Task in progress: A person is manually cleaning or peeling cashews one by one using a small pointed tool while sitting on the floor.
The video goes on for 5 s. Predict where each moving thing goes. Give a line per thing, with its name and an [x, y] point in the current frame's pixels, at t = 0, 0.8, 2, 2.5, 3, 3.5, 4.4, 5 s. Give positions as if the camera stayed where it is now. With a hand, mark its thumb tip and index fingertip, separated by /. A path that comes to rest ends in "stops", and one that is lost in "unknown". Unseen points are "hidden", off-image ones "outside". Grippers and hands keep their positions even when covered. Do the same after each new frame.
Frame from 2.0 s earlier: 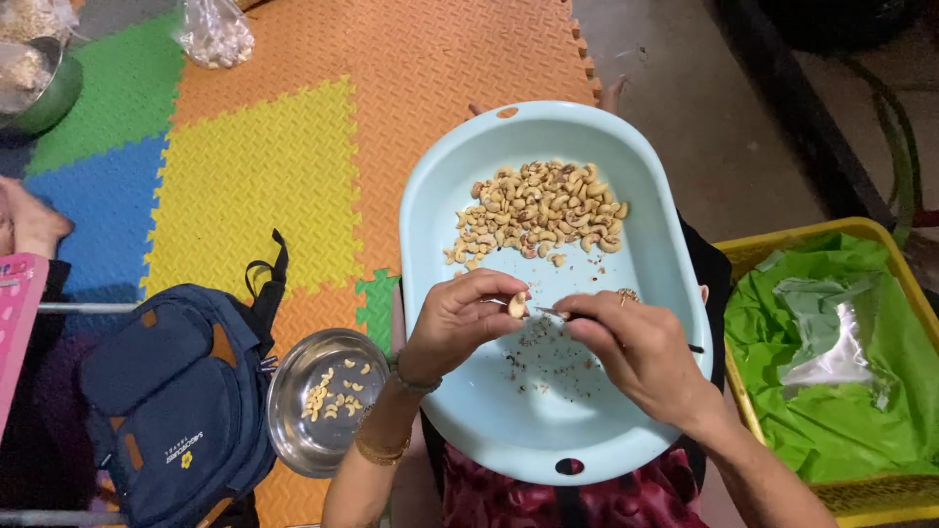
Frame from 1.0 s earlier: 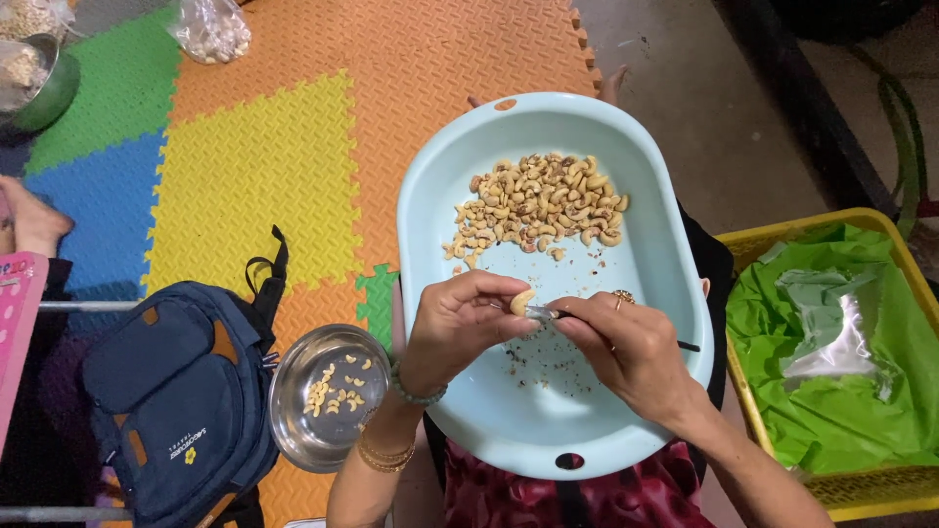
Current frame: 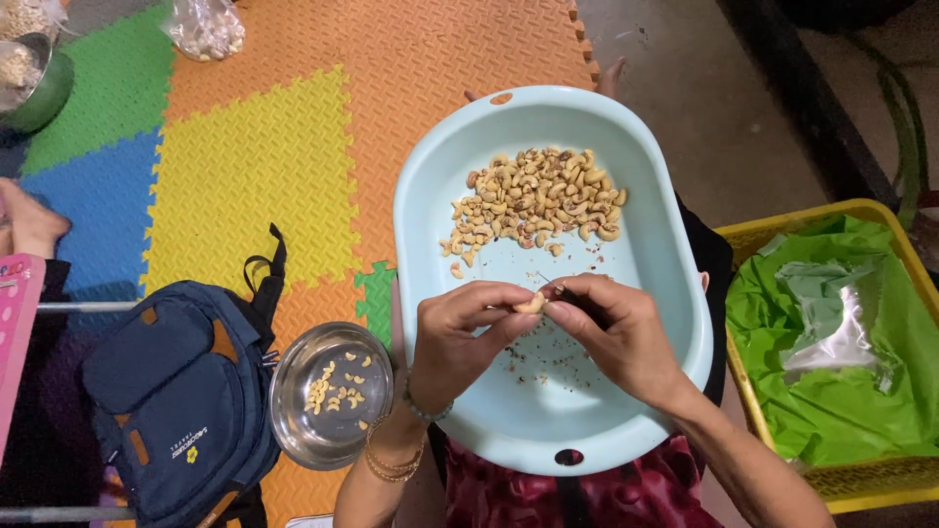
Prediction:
small black-handled peeling knife: [558, 292] [621, 277] [574, 291] [543, 317] stops
cashew nut: hidden hidden [514, 263] [511, 301] [514, 306] [511, 308] stops
left hand: [532, 318]/[532, 296] [354, 363]/[348, 353] [514, 283]/[521, 249] [506, 317]/[517, 286] [510, 323]/[517, 290] [509, 325]/[518, 295] stops
right hand: [547, 302]/[539, 293] [626, 284]/[605, 279] [578, 296]/[564, 290] [547, 324]/[533, 315] [550, 326]/[541, 315] [555, 326]/[546, 316] [559, 317]/[550, 302] [557, 323]/[546, 314]

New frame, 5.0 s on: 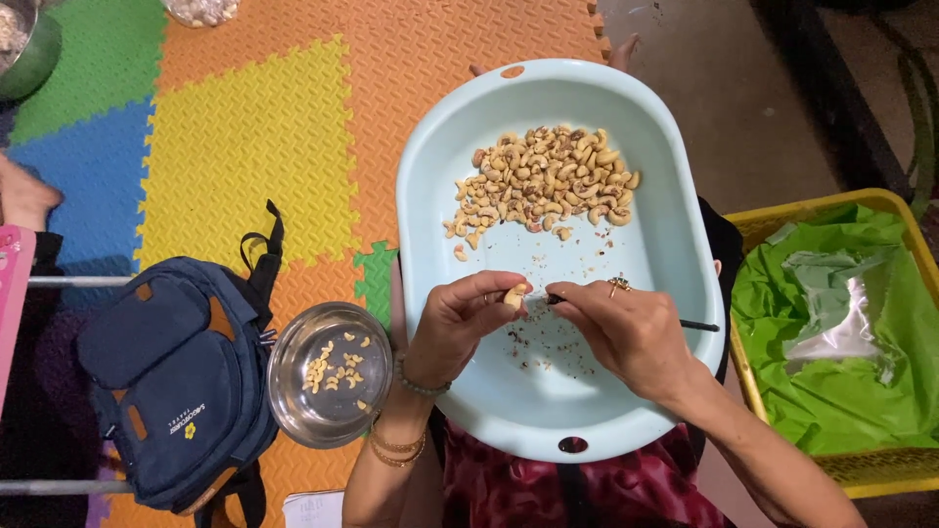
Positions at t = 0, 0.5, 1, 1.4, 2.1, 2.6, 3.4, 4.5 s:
small black-handled peeling knife: [555, 299] [554, 300] [559, 301] [556, 296] [554, 289] [598, 266] [611, 266] [605, 262]
left hand: [510, 312]/[520, 280] [514, 313]/[525, 283] [507, 306]/[522, 274] [499, 296]/[521, 275] [517, 299]/[522, 286] [371, 333]/[363, 333] [466, 210]/[480, 196] [501, 189]/[506, 180]
right hand: [566, 309]/[555, 300] [564, 308]/[550, 301] [573, 301]/[550, 298] [565, 301]/[546, 293] [566, 295]/[546, 292] [613, 275]/[592, 266] [626, 276]/[605, 268] [618, 272]/[596, 263]

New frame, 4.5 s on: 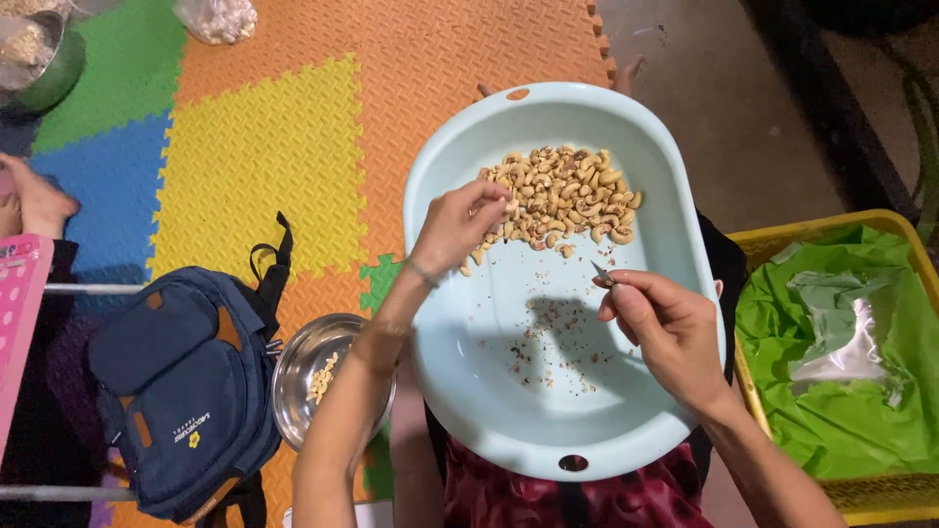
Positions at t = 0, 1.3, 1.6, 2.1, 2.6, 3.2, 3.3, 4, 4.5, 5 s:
small black-handled peeling knife: [607, 279] [573, 320] [571, 323] [569, 323] [567, 317] [566, 314] [565, 315] [569, 332] [573, 324] [570, 322]
cashew nut: [509, 205] [541, 308] stops
left hand: [506, 206]/[512, 197] [537, 324]/[546, 289] [540, 329]/[549, 296] [540, 336]/[543, 302] [537, 330]/[540, 294] [543, 325]/[534, 294] [544, 326]/[535, 294] [542, 334]/[547, 302] stops
right hand: [620, 289]/[599, 280] [587, 328]/[570, 314] [578, 329]/[564, 314] [576, 329]/[568, 318] [577, 315]/[563, 302] [569, 315]/[558, 309] [567, 318]/[557, 309] [561, 336]/[546, 323] [577, 326]/[566, 317] [581, 324]/[568, 318]

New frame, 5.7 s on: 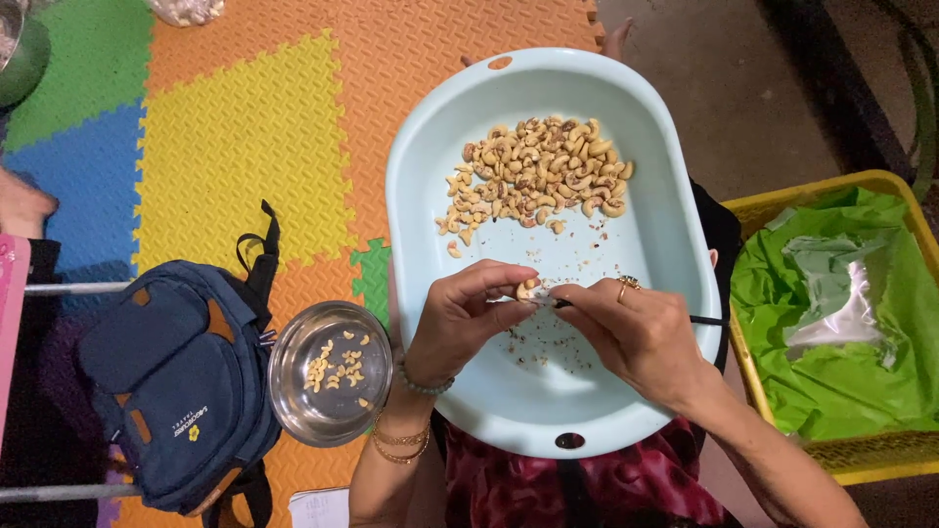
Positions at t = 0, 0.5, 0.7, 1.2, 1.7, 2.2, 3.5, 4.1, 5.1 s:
small black-handled peeling knife: [559, 302] [556, 297] [556, 297] [562, 293] [560, 294] [565, 298] [580, 279] [562, 302] [568, 298]
right hand: [569, 307]/[557, 298] [568, 303]/[559, 296] [571, 301]/[561, 294] [572, 299]/[563, 291] [573, 302]/[561, 293] [579, 300]/[556, 305] [590, 284]/[577, 267] [574, 303]/[564, 296] [580, 301]/[569, 290]

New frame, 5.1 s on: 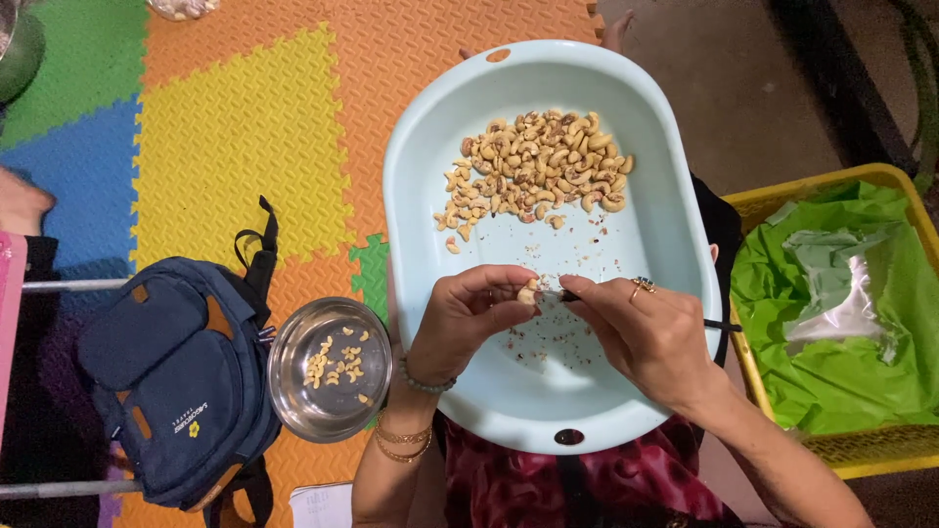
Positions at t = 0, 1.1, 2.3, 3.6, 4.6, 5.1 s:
small black-handled peeling knife: [568, 295] [573, 287] [560, 301] [552, 306] [576, 306] [578, 308]
left hand: [532, 310]/[534, 279] [510, 284]/[532, 278] [529, 305]/[536, 266] [528, 319]/[537, 282] [372, 338]/[351, 332] [524, 205]/[531, 197]
right hand: [581, 298]/[569, 287] [588, 298]/[574, 286] [559, 319]/[551, 292] [560, 305]/[553, 297] [586, 316]/[585, 307] [588, 316]/[586, 307]

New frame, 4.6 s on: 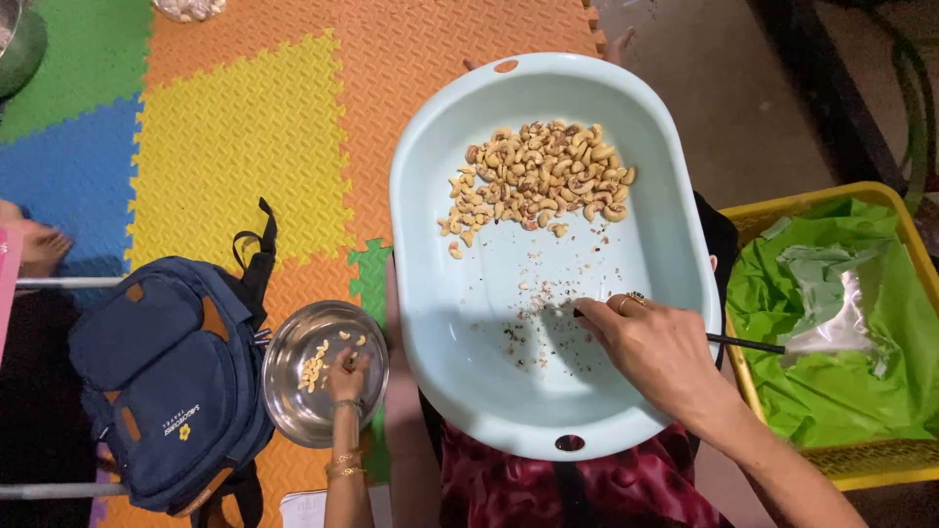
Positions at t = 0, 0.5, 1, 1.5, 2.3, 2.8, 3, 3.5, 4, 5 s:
small black-handled peeling knife: [578, 312] [580, 314] [588, 310] [605, 289] [577, 309] [577, 309] [577, 309] [572, 315] stops
cashew nut: hidden hidden hidden [563, 269] [544, 292] [542, 292] [542, 294] stops
left hand: [370, 342]/[350, 335] [528, 212]/[535, 205] [539, 214]/[547, 215] [559, 283]/[569, 264] [546, 315]/[548, 282] [546, 317]/[546, 278] [545, 319]/[547, 281] [545, 328]/[545, 289] [545, 323]/[545, 288] [548, 319]/[550, 285]
right hand: [588, 322]/[587, 313] [590, 322]/[587, 313] [596, 317]/[591, 309] [605, 300]/[597, 282] [583, 328]/[573, 296] [584, 326]/[574, 294] [588, 312]/[577, 301] [578, 314]/[572, 308] [577, 309]/[565, 302] [578, 310]/[564, 296]

